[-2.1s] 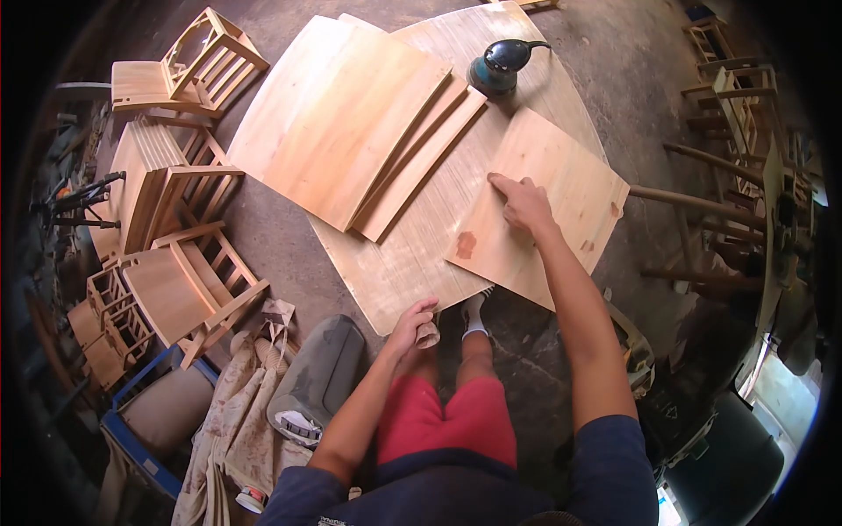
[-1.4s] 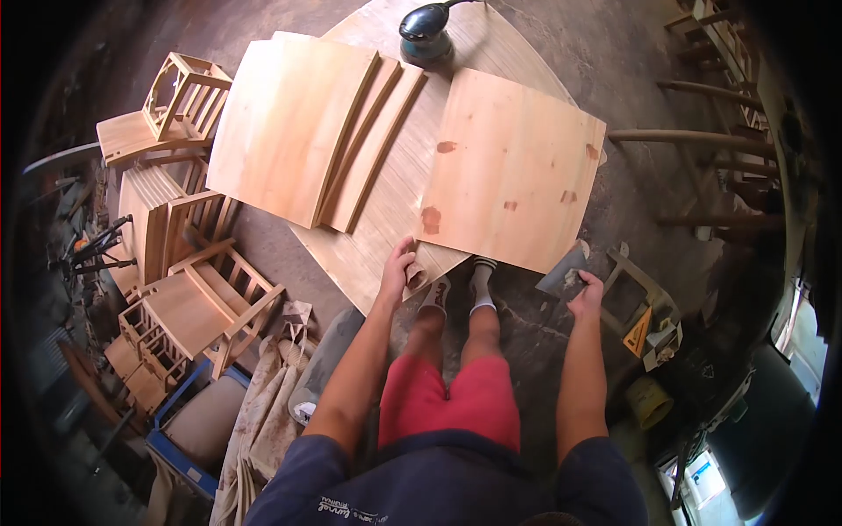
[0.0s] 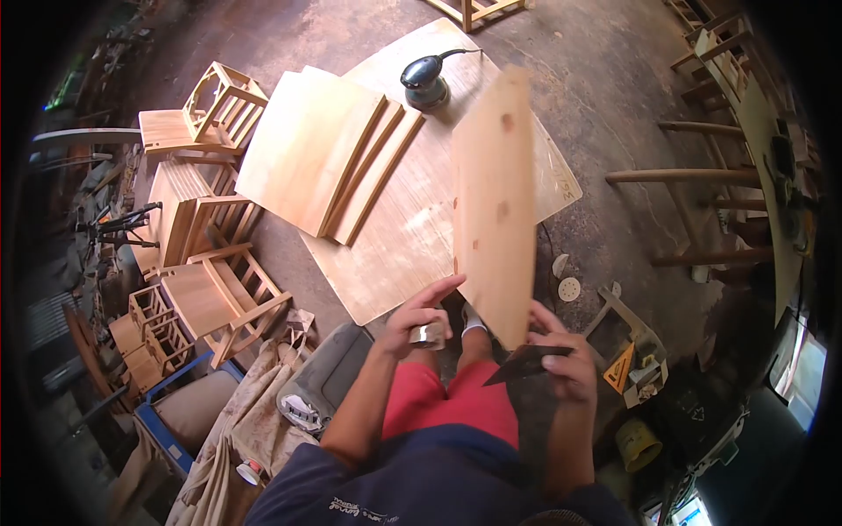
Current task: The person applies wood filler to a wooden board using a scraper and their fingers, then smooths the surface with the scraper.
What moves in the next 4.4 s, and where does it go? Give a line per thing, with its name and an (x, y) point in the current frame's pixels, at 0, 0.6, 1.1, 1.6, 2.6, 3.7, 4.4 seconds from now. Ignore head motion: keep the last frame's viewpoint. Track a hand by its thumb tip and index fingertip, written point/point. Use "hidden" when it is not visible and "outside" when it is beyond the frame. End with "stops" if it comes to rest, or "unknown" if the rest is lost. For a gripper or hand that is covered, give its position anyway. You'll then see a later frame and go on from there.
square wooden board with filler patches: (496, 204) (378, 209) (375, 209) (375, 208) (474, 217) (484, 211) (474, 208)
flat metal scraper: (524, 363) (467, 269) (449, 273) (441, 274) (526, 283) (540, 286) (473, 297)
small cup of wood filler: (426, 334) (289, 299) (285, 288) (292, 282) (381, 278) hidden (431, 281)
left hand: (432, 315)/(458, 280) (289, 285)/(313, 262) (290, 271)/(306, 255) (294, 265)/(310, 252) (388, 264)/(398, 253) (478, 292)/(479, 263) (411, 265)/(429, 266)
right hand: (551, 366)/(532, 342) (482, 260)/(474, 259) (463, 264)/(456, 264) (452, 267)/(444, 259) (541, 281)/(539, 271) (553, 282)/(546, 272) (481, 294)/(473, 277)

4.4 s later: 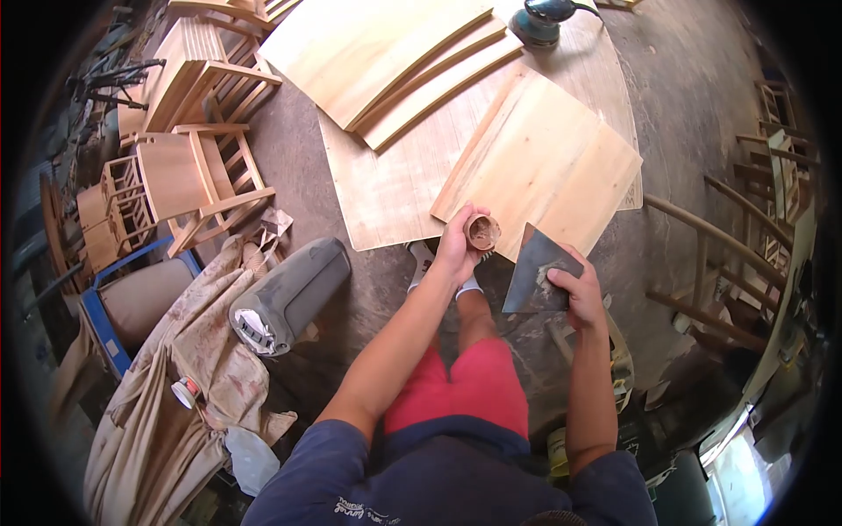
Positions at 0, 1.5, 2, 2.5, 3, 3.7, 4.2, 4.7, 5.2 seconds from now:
flat metal scraper: (538, 272) (482, 258) (493, 273) (491, 285) (490, 216) (479, 214) (468, 196) (493, 180) (506, 126)
small cup of wood filler: (483, 231) (457, 239) (463, 245) (465, 251) (407, 261) (361, 265) (352, 263) (352, 257) (366, 259)
left hand: (465, 203)/(486, 213) (447, 212)/(455, 217) (450, 218)/(461, 223) (449, 222)/(464, 228) (390, 238)/(403, 241) (348, 244)/(360, 249) (339, 239)/(351, 245) (341, 235)/(352, 240) (355, 235)/(367, 241)
right hand: (550, 273)/(545, 249) (515, 283)/(488, 256) (513, 285)/(484, 263) (509, 297)/(476, 271) (500, 233)/(490, 205) (463, 231)/(458, 200) (479, 213)/(465, 184) (503, 201)/(493, 170) (514, 149)/(505, 114)

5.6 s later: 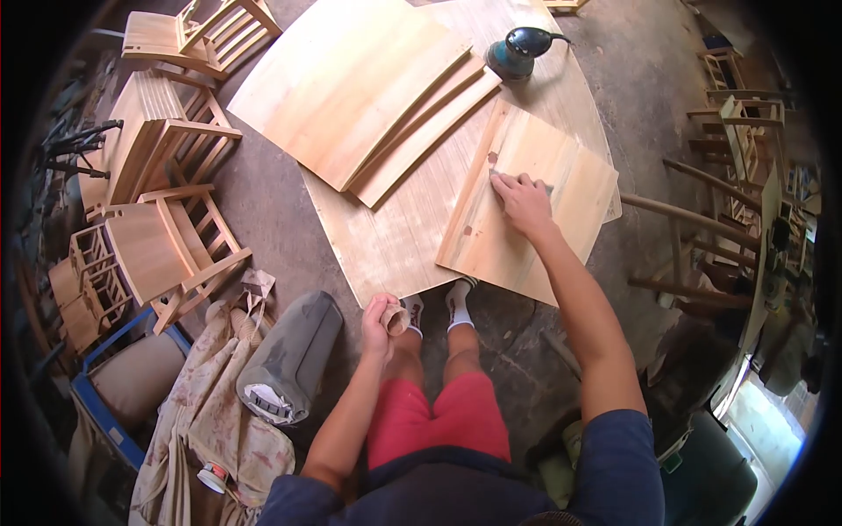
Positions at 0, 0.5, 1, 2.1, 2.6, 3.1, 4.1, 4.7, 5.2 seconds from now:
flat metal scraper: (518, 184) (502, 164) (509, 233) (540, 242) (546, 254) (537, 255) (536, 262) stops
small cup of wood filler: (395, 320) (385, 323) (392, 321) (407, 330) (407, 330) (399, 331) (401, 332) (414, 329) (421, 329)
left hand: (379, 298)/(392, 302) (370, 303)/(383, 306) (376, 301)/(388, 304) (394, 305)/(406, 311) (392, 305)/(404, 311) (385, 307)/(396, 312) (388, 306)/(399, 311) (400, 303)/(413, 308) (407, 307)/(418, 311)
right hand: (511, 199)/(497, 176) (517, 176)/(496, 155) (525, 249)/(504, 221) (540, 261)/(541, 234) (550, 272)/(548, 245) (545, 273)/(537, 247) (545, 277)/(538, 253) (537, 286)/(533, 259) (539, 280)/(532, 254)

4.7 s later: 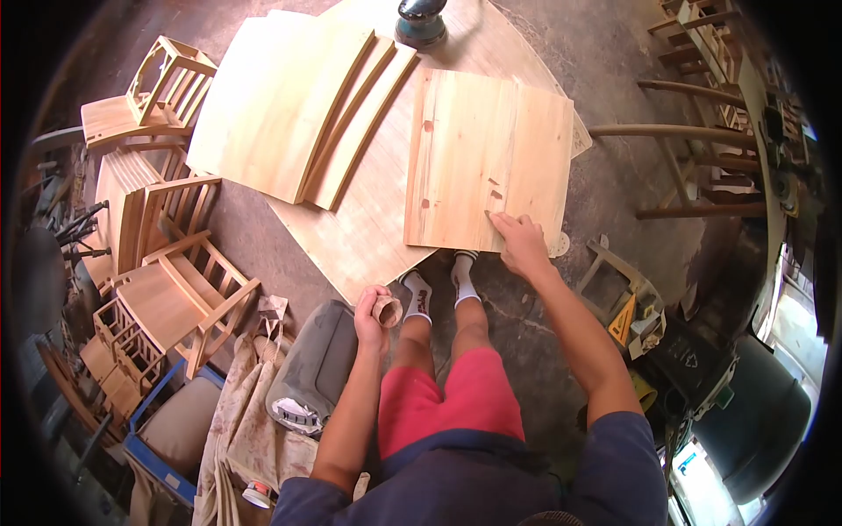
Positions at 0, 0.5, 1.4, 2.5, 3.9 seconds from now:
flat metal scraper: (497, 225) (494, 219) (525, 210) (498, 166) (440, 109)
small cup of wood filler: (387, 312) (395, 311) (419, 308) (436, 306) (430, 307)
left hand: (367, 290)/(381, 292) (377, 292)/(389, 294) (400, 287)/(413, 290) (414, 289)/(428, 289) (406, 295)/(418, 293)
right hand: (509, 240)/(497, 213) (507, 232)/(493, 209) (510, 229)/(500, 202) (510, 184)/(493, 156) (457, 109)/(427, 101)

